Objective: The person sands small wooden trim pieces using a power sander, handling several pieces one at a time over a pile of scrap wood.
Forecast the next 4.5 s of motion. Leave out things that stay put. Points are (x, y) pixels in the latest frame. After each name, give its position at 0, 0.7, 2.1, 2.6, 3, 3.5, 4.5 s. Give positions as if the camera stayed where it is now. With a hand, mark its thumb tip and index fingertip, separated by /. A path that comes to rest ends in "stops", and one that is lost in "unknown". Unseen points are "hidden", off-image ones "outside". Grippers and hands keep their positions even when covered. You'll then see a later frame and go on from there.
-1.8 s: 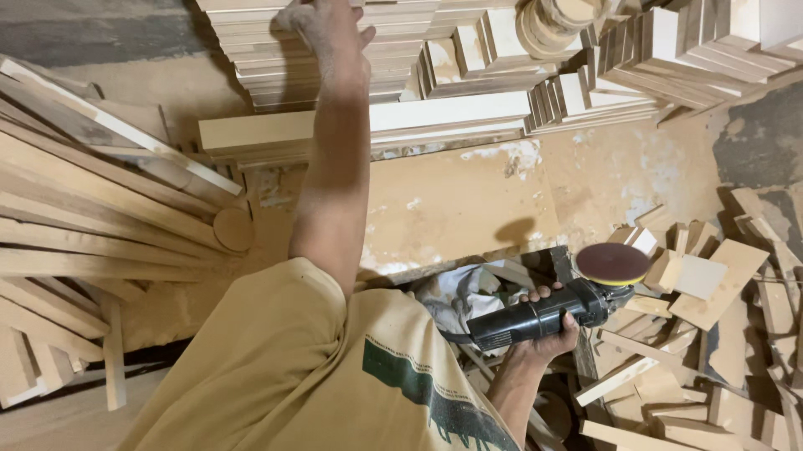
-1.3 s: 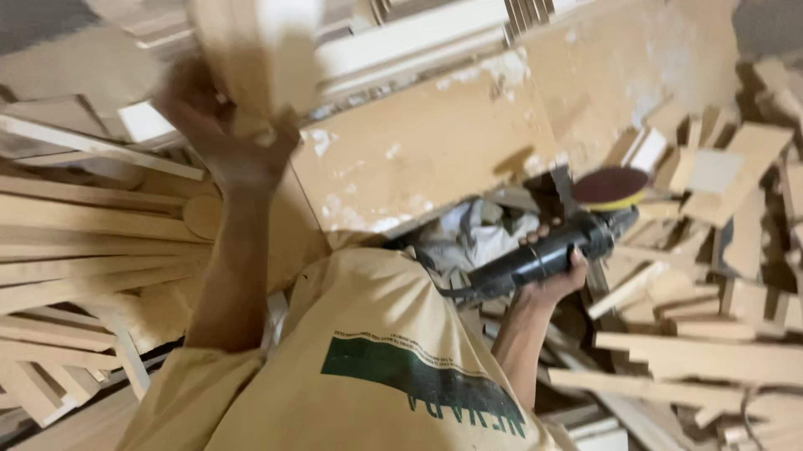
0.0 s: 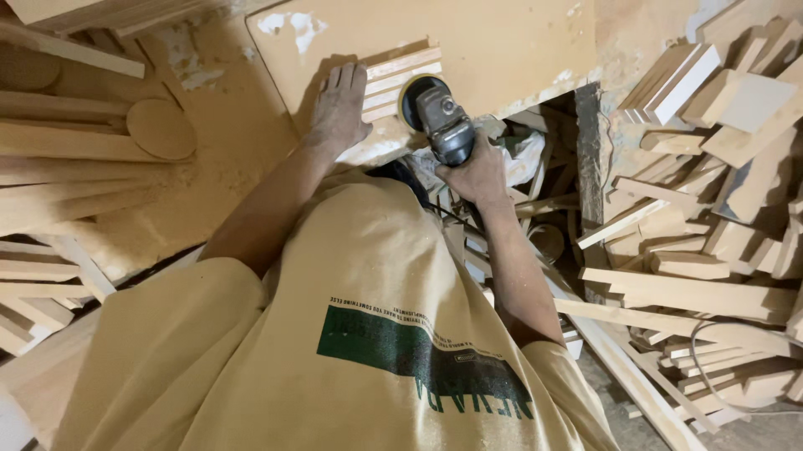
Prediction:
black power sander with yellow disc: (444, 125) (432, 125) (514, 181) (512, 196) (474, 137) (475, 110) (519, 160)
bunch of small white-faced wooden pieces: (386, 85) (385, 83) (394, 91) (401, 65) (391, 76) (388, 77) (394, 71)
left hand: (369, 127)/(363, 67) (367, 127)/(360, 69) (374, 59)/(444, 51) (380, 89)/(408, 26) (382, 116)/(372, 42) (380, 117)/(372, 53) (441, 96)/(454, 22)
right hand: (441, 167)/(466, 134) (443, 172)/(457, 135) (490, 195)/(494, 196) (489, 208)/(496, 207) (459, 172)/(476, 151) (465, 151)/(493, 118) (495, 173)/(505, 177)

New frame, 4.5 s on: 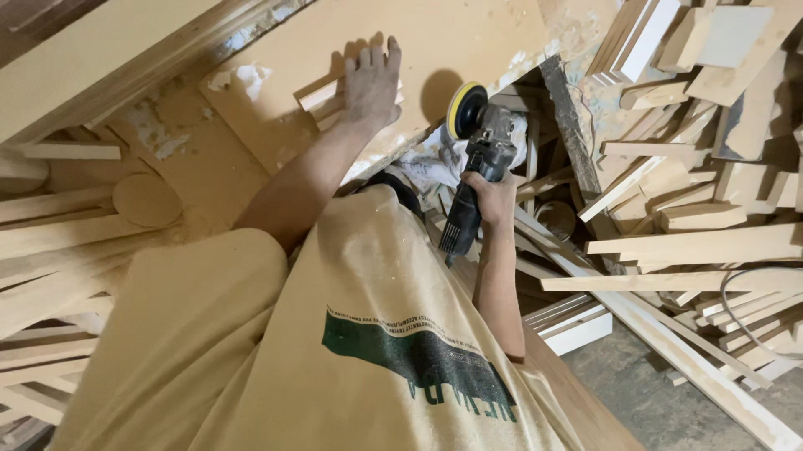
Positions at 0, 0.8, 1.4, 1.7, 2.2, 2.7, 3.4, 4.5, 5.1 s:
black power sander with yellow disc: (484, 157) (475, 162) (426, 140) (391, 139) (380, 134) (383, 134) (461, 149) (445, 145) (392, 107)
bunch of small white-faced wooden pieces: (348, 98) (312, 126) (307, 118) (301, 117) (297, 118) (301, 116) (316, 119) stops
left hand: (398, 110)/(393, 39) (328, 157)/(305, 85) (316, 147)/(298, 96) (312, 149)/(301, 97) (311, 151)/(301, 101) (316, 149)/(299, 98) (334, 158)/(295, 115) (349, 139)/(295, 90) (328, 151)/(301, 91)
right hand: (463, 175)/(474, 176) (457, 181)/(462, 180) (419, 178)/(436, 152) (402, 178)/(418, 141) (394, 174)/(404, 137) (399, 177)/(405, 141) (439, 173)/(458, 168) (436, 182)/(447, 170) (375, 140)/(409, 112)

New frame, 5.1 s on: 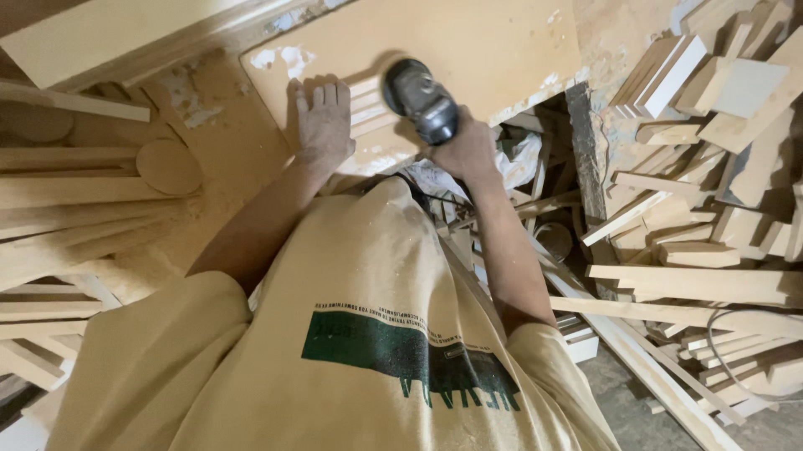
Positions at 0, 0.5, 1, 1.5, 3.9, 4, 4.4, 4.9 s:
black power sander with yellow disc: (428, 108) (451, 140) (470, 102) (564, 193) (555, 209) (554, 215) (543, 224) (538, 215)
bunch of small white-faced wooden pieces: (360, 106) (362, 105) (367, 105) (436, 96) (647, 72) stops
bunch of small white-faced wooden pieces: hidden hidden hidden hidden hidden outside (363, 81) (384, 108)
left hand: (354, 143)/(336, 80) (355, 143)/(338, 83) (348, 138)/(335, 77) (426, 135)/(398, 86) unknown
right hand: (409, 138)/(442, 115) (457, 183)/(474, 145) (462, 141)/(480, 121) (542, 198)/(547, 195) (549, 218)/(547, 200) (547, 220)/(543, 201) (534, 229)/(532, 211) (526, 220)/(526, 202)

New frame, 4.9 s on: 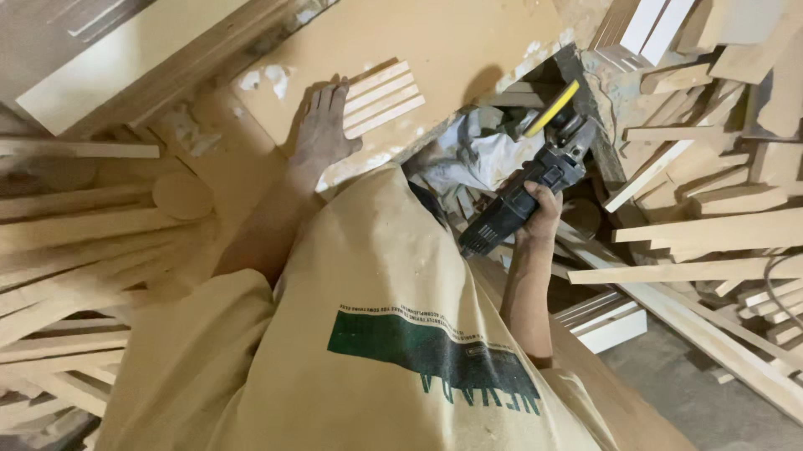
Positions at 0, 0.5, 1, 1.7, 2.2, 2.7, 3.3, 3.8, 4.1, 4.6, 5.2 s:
black power sander with yellow disc: (540, 179) (473, 125) (428, 125) (415, 100) (430, 133) (457, 113) (513, 163) (504, 169) (479, 138) (433, 98) (452, 131)
bunch of small white-faced wooden pieces: (370, 103) (367, 103) (368, 100) (363, 110) (367, 102) (367, 103) (369, 110) (378, 84) (372, 97) stops
left hand: (358, 143)/(344, 84) (357, 142)/(334, 78) (361, 141)/(343, 86) (356, 143)/(341, 89) (360, 144)/(340, 88) (360, 144)/(339, 90) (360, 92)/(426, 91) (363, 111)/(365, 54) (373, 131)/(347, 69) (355, 132)/(353, 76) (356, 131)/(354, 75)
right hand: (527, 186)/(525, 169) (461, 158)/(477, 144) (437, 162)/(450, 127) (430, 140)/(435, 104) (446, 171)/(452, 134) (445, 148)/(468, 120) (492, 183)/(499, 180) (482, 188)/(489, 187) (467, 173)/(481, 163) (437, 144)/(454, 109) (464, 173)/(473, 137)

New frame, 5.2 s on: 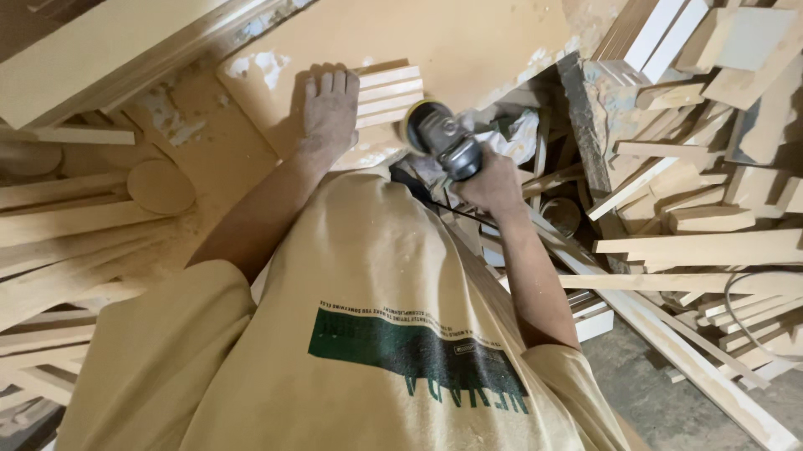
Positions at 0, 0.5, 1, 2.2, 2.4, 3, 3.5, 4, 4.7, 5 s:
black power sander with yellow disc: (449, 143) (457, 97) (507, 159) (456, 128) (432, 121) (427, 123) (458, 85) (464, 126) (506, 174) (503, 184)
left hand: (350, 133)/(350, 75) (353, 132)/(348, 73) (422, 119)/(422, 49) (365, 130)/(356, 71) (365, 129)/(358, 74) (366, 132)/(359, 75) (364, 131)/(356, 75) (367, 131)/(356, 74) (369, 76)/(437, 79) (378, 88)/(421, 101)
right hand: (459, 186)/(470, 150) (456, 148)/(467, 113) (488, 174)/(495, 173) (450, 170)/(468, 148) (435, 160)/(457, 127) (446, 167)/(455, 128) (454, 135)/(471, 102) (459, 169)/(481, 132) (486, 190)/(494, 188) (481, 199)/(487, 199)

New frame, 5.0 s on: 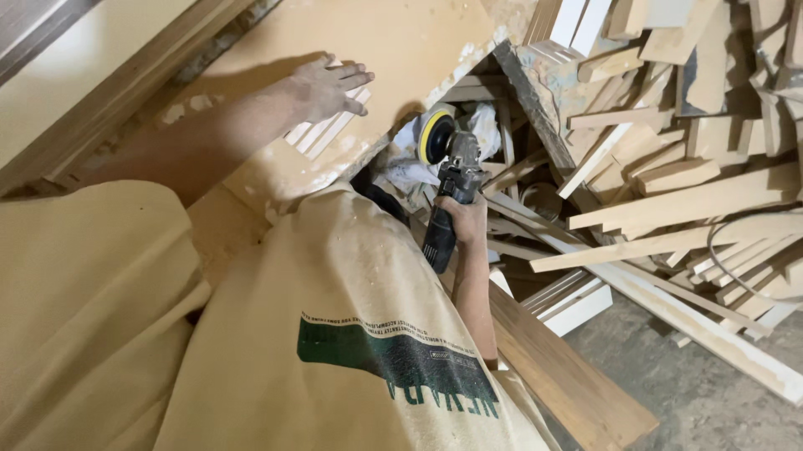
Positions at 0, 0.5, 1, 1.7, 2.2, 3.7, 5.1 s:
black power sander with yellow disc: (455, 182) (454, 183) (419, 144) (394, 98) (390, 106) (485, 171) (599, 208)
bunch of small white-faced wooden pieces: (326, 116) (330, 98) (314, 107) (322, 108) (319, 105) (349, 92) outside
left hand: (318, 110)/(364, 116) (311, 119)/(327, 62) (319, 147)/(284, 86) (325, 151)/(293, 98) (324, 149)/(294, 99) (351, 129)/(322, 81) outside
right hand: (437, 200)/(443, 198) (437, 199)/(443, 197) (413, 182)/(423, 172) (407, 150)/(408, 111) (400, 151)/(411, 117) (471, 183)/(471, 181) (586, 210)/(588, 203)

